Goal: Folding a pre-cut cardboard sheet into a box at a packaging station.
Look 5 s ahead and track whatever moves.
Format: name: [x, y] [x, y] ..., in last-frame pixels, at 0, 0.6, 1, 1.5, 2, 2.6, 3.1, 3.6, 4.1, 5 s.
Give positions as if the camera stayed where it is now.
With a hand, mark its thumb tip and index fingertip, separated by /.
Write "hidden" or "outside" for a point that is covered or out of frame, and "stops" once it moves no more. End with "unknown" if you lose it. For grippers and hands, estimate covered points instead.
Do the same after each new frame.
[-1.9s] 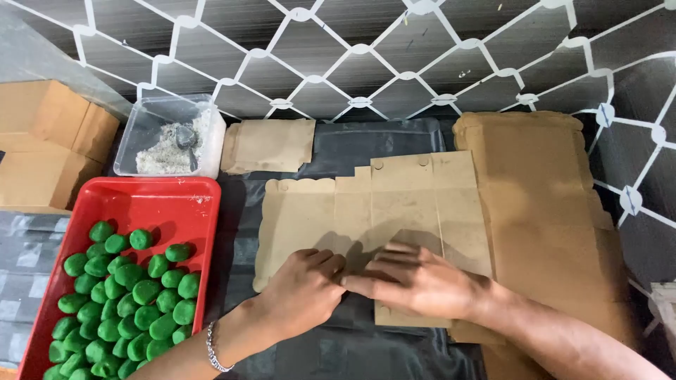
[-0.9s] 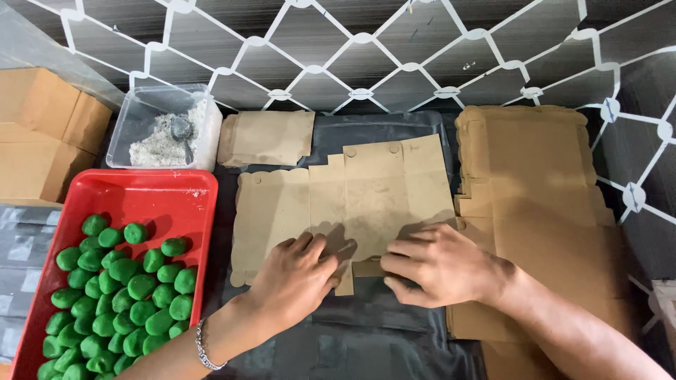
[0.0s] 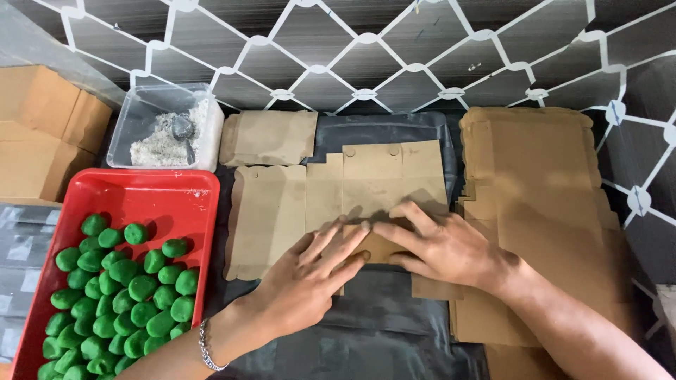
left hand: [328, 284]/[360, 261] [335, 284]/[358, 260] [338, 283]/[350, 269] [342, 281]/[366, 263] [340, 285]/[356, 267] [345, 283]/[368, 258] [343, 285]/[356, 269] [343, 282]/[355, 266] stops
right hand: [390, 259]/[378, 226] [400, 257]/[392, 258] [402, 256]/[405, 263] [389, 265]/[386, 249] [404, 250]/[380, 237] [389, 257]/[379, 241] [396, 260]/[378, 244] [395, 266]/[390, 263] [395, 256]/[386, 264] [398, 261]/[391, 263]

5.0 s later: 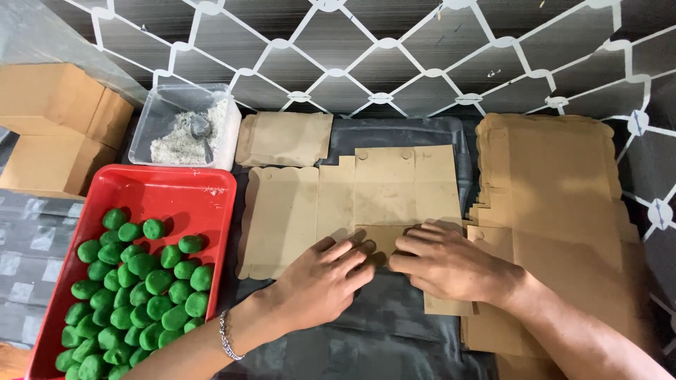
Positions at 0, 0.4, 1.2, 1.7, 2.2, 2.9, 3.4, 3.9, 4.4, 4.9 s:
left hand: [353, 281]/[372, 265] [354, 283]/[370, 267] [352, 284]/[364, 271] [352, 281]/[363, 270] [353, 284]/[371, 265] [352, 283]/[362, 273] [354, 286]/[369, 269] [352, 282]/[358, 274] [356, 284]/[370, 266] [354, 282]/[364, 270]
right hand: [409, 265]/[402, 267] [408, 260]/[393, 266] [407, 263]/[392, 266] [407, 267]/[401, 267] [406, 265]/[398, 268] [404, 268]/[396, 266] [406, 269]/[395, 267] [404, 266]/[398, 266] [404, 261]/[389, 253] [409, 270]/[389, 255]

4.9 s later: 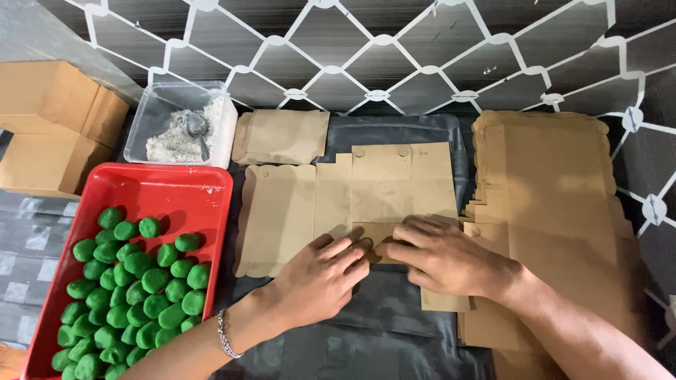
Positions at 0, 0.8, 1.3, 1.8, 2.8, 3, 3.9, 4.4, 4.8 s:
left hand: [351, 280]/[361, 267] [357, 281]/[351, 267] [351, 282]/[347, 270] [351, 278]/[346, 273] [351, 275]/[357, 268] [350, 273]/[360, 267] [351, 272]/[372, 266] [351, 273]/[365, 267] [353, 279]/[369, 263]
right hand: [407, 267]/[386, 252] [404, 267]/[390, 250] [406, 263]/[392, 253] [408, 256]/[396, 258] [402, 256]/[395, 263] [401, 255]/[401, 264] [403, 252]/[406, 265] [406, 253]/[402, 264] [406, 252]/[391, 260]

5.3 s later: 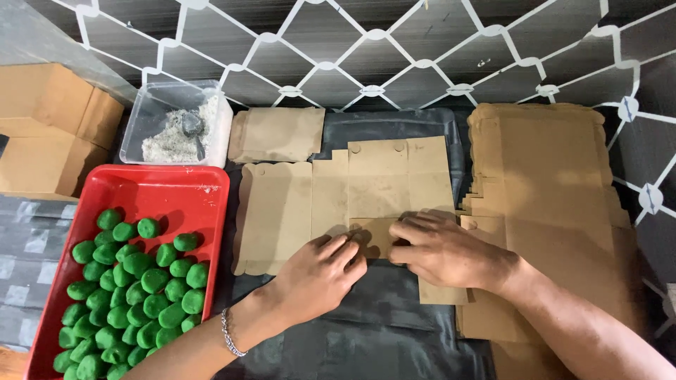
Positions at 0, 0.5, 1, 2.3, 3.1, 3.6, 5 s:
right hand: [406, 249]/[407, 261] [402, 249]/[399, 259] [393, 262]/[382, 253] [408, 256]/[395, 250] [401, 250]/[397, 249] [405, 257]/[398, 250] [399, 253]/[390, 251]

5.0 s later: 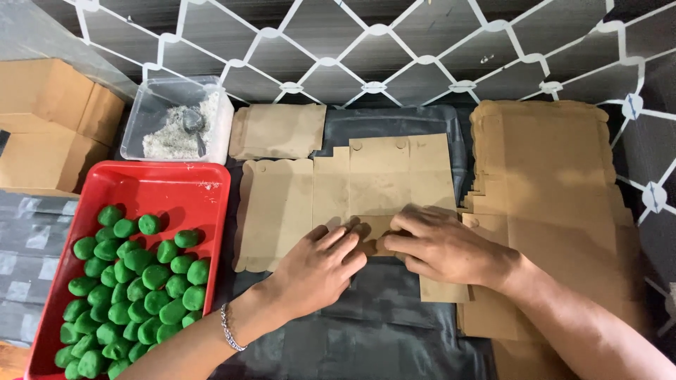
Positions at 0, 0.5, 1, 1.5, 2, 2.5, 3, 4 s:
left hand: [350, 269]/[352, 261] [353, 267]/[372, 255] [346, 266]/[379, 259] [348, 266]/[375, 258] [349, 267]/[369, 256] [347, 266]/[386, 257] [349, 266]/[378, 258] [349, 265]/[369, 258]

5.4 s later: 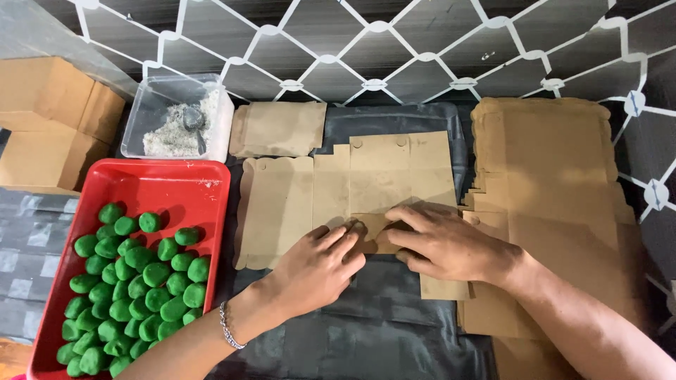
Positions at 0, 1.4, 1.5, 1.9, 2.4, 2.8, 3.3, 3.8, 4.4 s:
left hand: [350, 273]/[352, 261] [350, 268]/[355, 260] [350, 268]/[365, 255] [351, 268]/[365, 257] [350, 268]/[374, 252] [350, 269]/[365, 255] stops
right hand: [400, 253]/[390, 239] [408, 251]/[392, 240] [402, 250]/[390, 240] [395, 254]/[387, 234] [391, 254]/[385, 232] [387, 253]/[388, 212] stops

